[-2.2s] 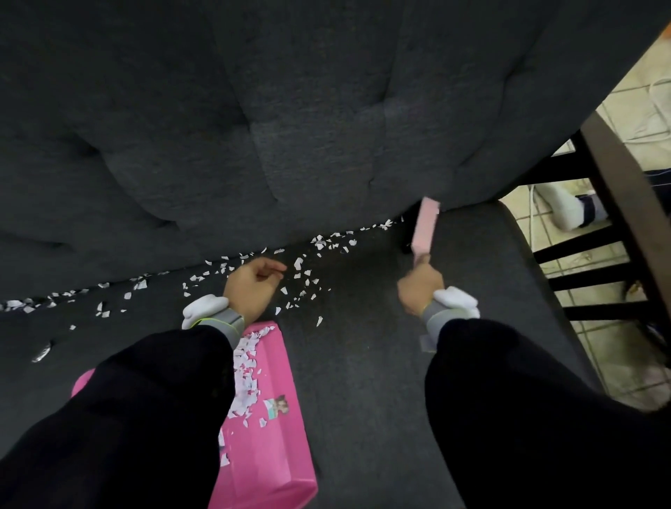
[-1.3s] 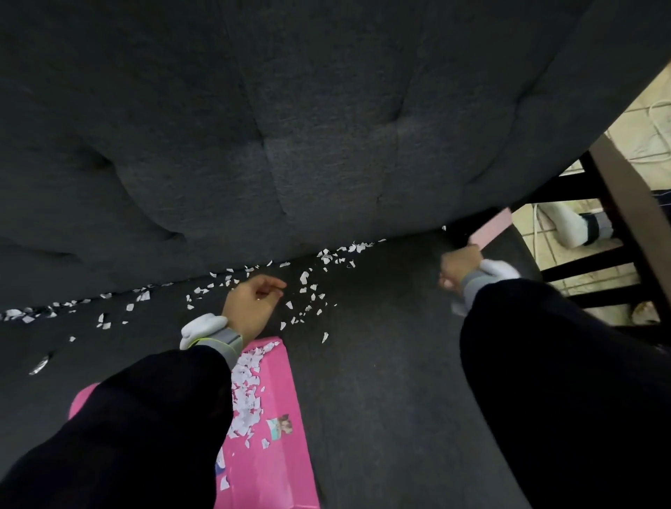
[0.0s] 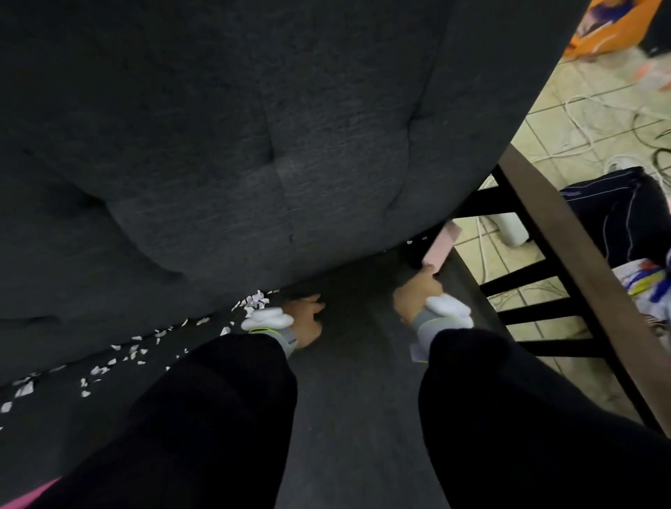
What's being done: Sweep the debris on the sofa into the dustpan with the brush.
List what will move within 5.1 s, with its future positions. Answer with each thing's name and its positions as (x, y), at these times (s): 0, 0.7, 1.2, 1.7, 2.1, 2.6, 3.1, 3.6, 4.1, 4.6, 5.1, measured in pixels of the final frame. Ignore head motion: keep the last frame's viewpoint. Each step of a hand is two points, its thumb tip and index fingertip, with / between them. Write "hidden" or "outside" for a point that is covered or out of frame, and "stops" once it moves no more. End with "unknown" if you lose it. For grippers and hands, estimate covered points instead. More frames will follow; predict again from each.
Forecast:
pink hand brush: (438, 249) (355, 286) (390, 274) (440, 246) (359, 270) (348, 289) (247, 352) (210, 411) (233, 371) (360, 289) (163, 362)
white paper scraps: (252, 304) (252, 304) (252, 304) (252, 304) (252, 304) (252, 304) (231, 335) (208, 337) (201, 340) (201, 340) (131, 355)
left hand: (317, 318)/(325, 296) (208, 327)/(229, 305) (268, 330)/(281, 310) (315, 304)/(330, 275) (279, 297)/(302, 278) (206, 329)/(223, 321) (127, 400)/(150, 388) (92, 445)/(113, 431) (94, 462)/(118, 453) (111, 411)/(123, 403) (88, 412)/(103, 405)
right hand: (403, 292)/(435, 266) (382, 345)/(374, 297) (394, 321)/(399, 290) (409, 292)/(430, 257) (331, 320)/(351, 278) (355, 346)/(352, 305) (263, 417)/(265, 367) (228, 486)/(240, 432) (254, 438)/(256, 385) (348, 344)/(356, 304) (173, 425)/(173, 374)

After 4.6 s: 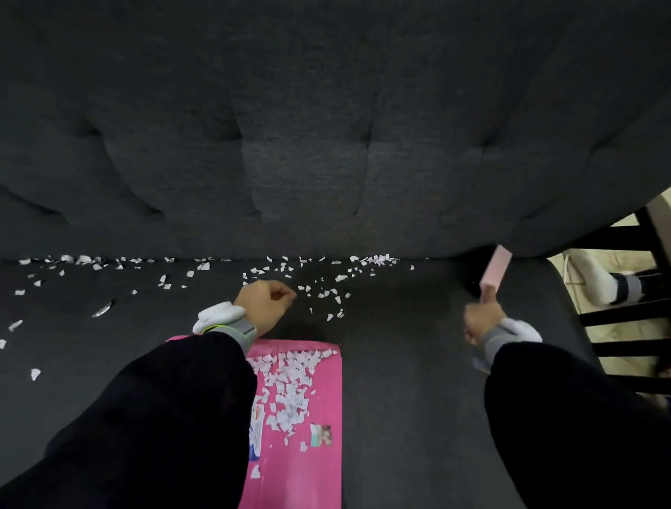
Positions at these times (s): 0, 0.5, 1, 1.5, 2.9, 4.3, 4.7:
pink hand brush: (493, 273) (332, 275) (392, 278) (475, 275) (562, 279) (353, 306) (351, 294)
white paper scraps: (346, 271) (293, 267) (291, 274) stops
left hand: (291, 295)/(295, 295) (276, 291)/(283, 291) (271, 289)/(279, 290) (278, 284)/(286, 285) (405, 271)/(414, 277) (234, 295)/(245, 300) (215, 300)/(226, 304)
right hand: (470, 314)/(480, 286) (332, 322)/(332, 288) (390, 328)/(398, 293) (449, 314)/(462, 288) (544, 325)/(555, 297) (341, 367)/(360, 328) (337, 352)/(352, 313)

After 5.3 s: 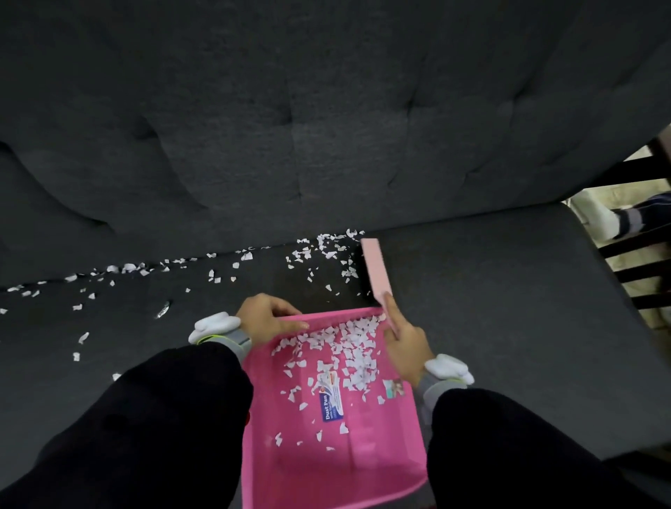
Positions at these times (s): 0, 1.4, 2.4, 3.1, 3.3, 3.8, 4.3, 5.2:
pink hand brush: (374, 273) (369, 266) (289, 227) outside outside (144, 360) outside outside
pink dustpan: (331, 407) (344, 412) (366, 365) stops
left hand: (308, 324)/(307, 319) (312, 336)/(308, 329) (217, 281)/(221, 282) outside outside outside outside outside
right hand: (388, 324)/(388, 288) (387, 307)/(385, 277) (322, 272)/(339, 293) (41, 393)/(62, 418) (27, 434)/(23, 459) (163, 409)/(160, 429) (8, 414)/(17, 427) outside

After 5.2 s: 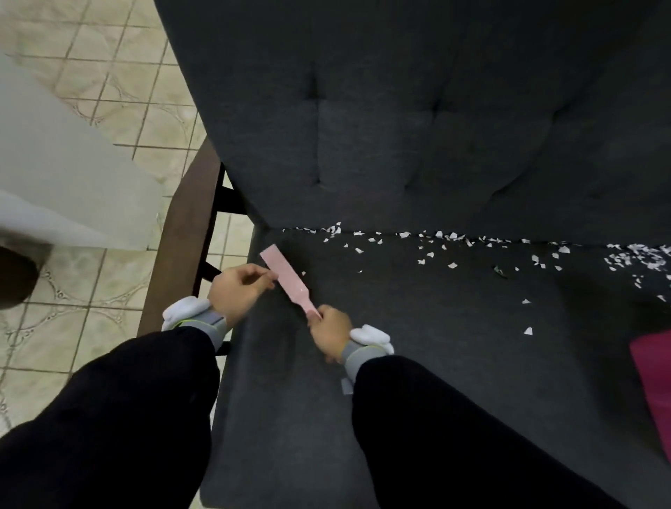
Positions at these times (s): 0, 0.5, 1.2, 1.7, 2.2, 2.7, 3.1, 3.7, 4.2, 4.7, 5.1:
pink hand brush: (286, 277) (451, 274) (306, 231) (456, 252) (366, 247) (300, 228) (379, 233) (359, 231) (307, 224) (421, 236) (309, 225)
white paper scraps: (637, 258) (637, 258) (637, 258) (565, 249) (528, 233) (528, 233) (528, 233) (528, 233) (528, 233) (514, 231) (494, 234)
left hand: (272, 276)/(279, 278) (286, 277)/(294, 279) (274, 257)/(282, 261) (296, 258)/(307, 260) (295, 256)/(301, 259) (282, 266)/(294, 253) (281, 266)/(296, 252) (289, 265)/(294, 239) (281, 271)/(295, 249) (284, 270)/(296, 247) (294, 270)/(300, 235)
right hand: (314, 310)/(316, 321) (464, 320)/(460, 339) (334, 243)/(346, 249) (486, 272)/(491, 286) (398, 263)/(405, 286) (330, 226)/(346, 243) (402, 234)/(422, 239) (396, 239)/(414, 263) (332, 221)/(355, 237) (446, 233)/(468, 257) (340, 227)/(357, 237)

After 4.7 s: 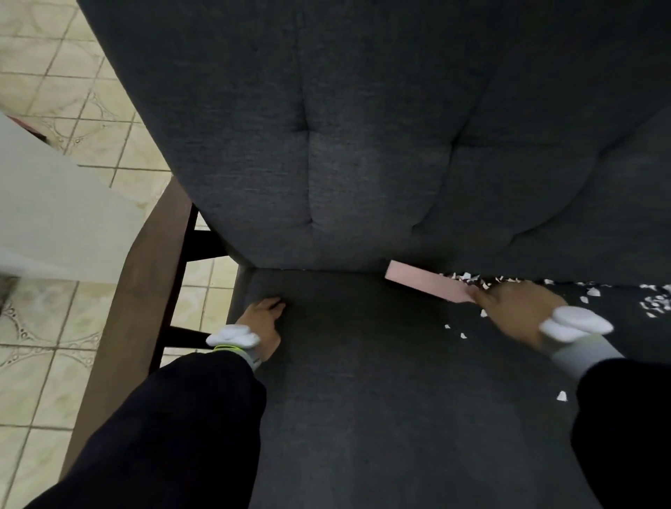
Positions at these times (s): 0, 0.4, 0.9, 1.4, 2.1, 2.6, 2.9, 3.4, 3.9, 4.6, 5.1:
pink hand brush: (431, 283) (298, 272) (338, 270) (477, 287) (516, 320) (402, 326) (517, 329) (552, 378) (593, 393) (423, 335) (494, 308)
white paper scraps: (545, 285) (518, 284) (518, 284) (586, 296) (655, 318) (641, 321) (625, 312) (603, 302) stops
left hand: (270, 322)/(285, 292) (282, 322)/(290, 278) (284, 315)/(297, 281) (292, 316)/(304, 283) (399, 337)/(413, 336) (383, 340)/(399, 343) (384, 344)/(402, 348) (422, 370)/(440, 376) (462, 369)/(481, 377) (383, 328)/(400, 333) (416, 310)/(434, 316)
right hand: (462, 283)/(486, 308) (336, 275)/(355, 284) (366, 267)/(386, 268) (518, 297)/(534, 332) (542, 359)/(544, 373) (427, 369)/(428, 370) (538, 374)/(537, 380) (579, 420)/(582, 440) (620, 437)/(630, 476) (457, 368)/(462, 376) (541, 339)/(542, 353)

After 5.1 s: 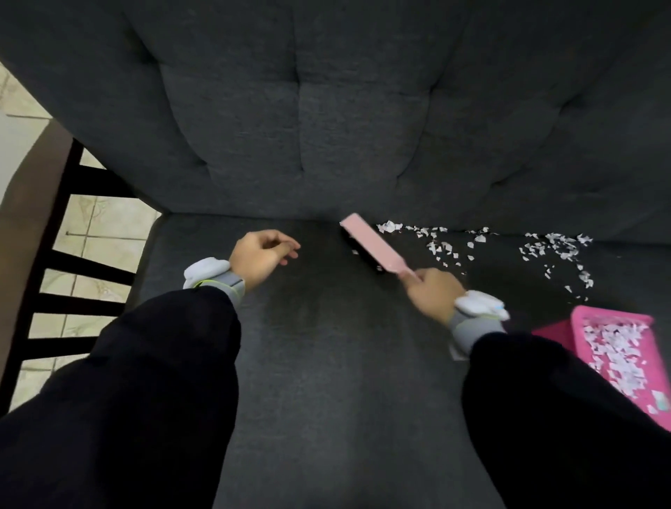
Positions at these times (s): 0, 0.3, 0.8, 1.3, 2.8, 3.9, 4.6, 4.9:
pink hand brush: (373, 246) (333, 226) (460, 237) (477, 272) (423, 227) (503, 260) (464, 257) (444, 275)
white paper scraps: (482, 244) (482, 244) (520, 249) (537, 249) (560, 239) (572, 254) (551, 254) (551, 254)
left hand: (288, 241)/(299, 244) (283, 249)/(292, 253) (310, 252)/(322, 255) (332, 269)/(343, 273) (357, 244)/(368, 247) (388, 279)/(401, 284) (376, 277)/(390, 282) (374, 277)/(387, 282)
right hand: (406, 270)/(413, 285) (361, 242)/(375, 245) (488, 264)/(501, 278) (487, 305)/(487, 317) (450, 230)/(465, 237) (516, 292)/(509, 312) (485, 288)/(478, 305) (460, 306)/(457, 323)

